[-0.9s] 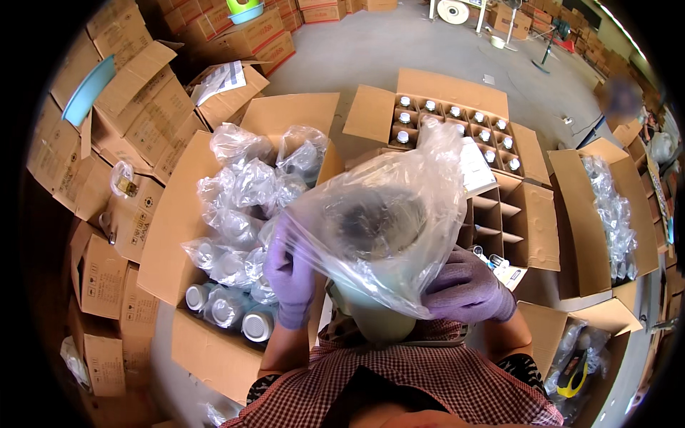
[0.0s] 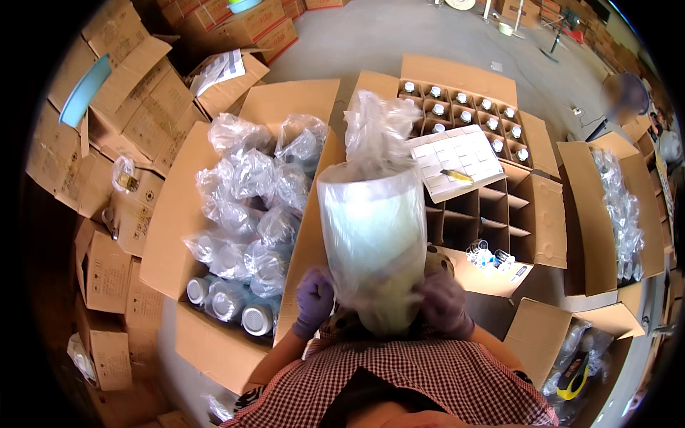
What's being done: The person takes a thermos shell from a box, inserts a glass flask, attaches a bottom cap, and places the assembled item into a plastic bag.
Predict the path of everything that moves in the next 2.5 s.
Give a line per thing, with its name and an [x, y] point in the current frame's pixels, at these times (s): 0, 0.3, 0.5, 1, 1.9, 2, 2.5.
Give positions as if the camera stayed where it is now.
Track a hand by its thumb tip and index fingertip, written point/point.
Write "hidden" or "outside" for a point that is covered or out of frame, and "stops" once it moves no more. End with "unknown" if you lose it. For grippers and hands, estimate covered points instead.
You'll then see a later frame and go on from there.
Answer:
mint green thermos: [377, 244] [393, 248] [405, 251] [298, 167] [268, 142] [268, 142] [285, 159]
clear plastic bag: [374, 219] [395, 233] [404, 240] [306, 174] [267, 142] [266, 142] [285, 157]
left hand: [328, 280]/[333, 280] [327, 244]/[329, 227] [359, 258]/[362, 252] [297, 182]/[316, 173] [285, 163]/[292, 160] [270, 163]/[278, 161] [228, 155]/[232, 153]
right hand: [419, 299]/[420, 294] [444, 358]/[441, 351] [451, 358]/[447, 353] [364, 246]/[350, 232] [252, 140]/[248, 122] [256, 134]/[254, 117] [275, 155]/[273, 142]

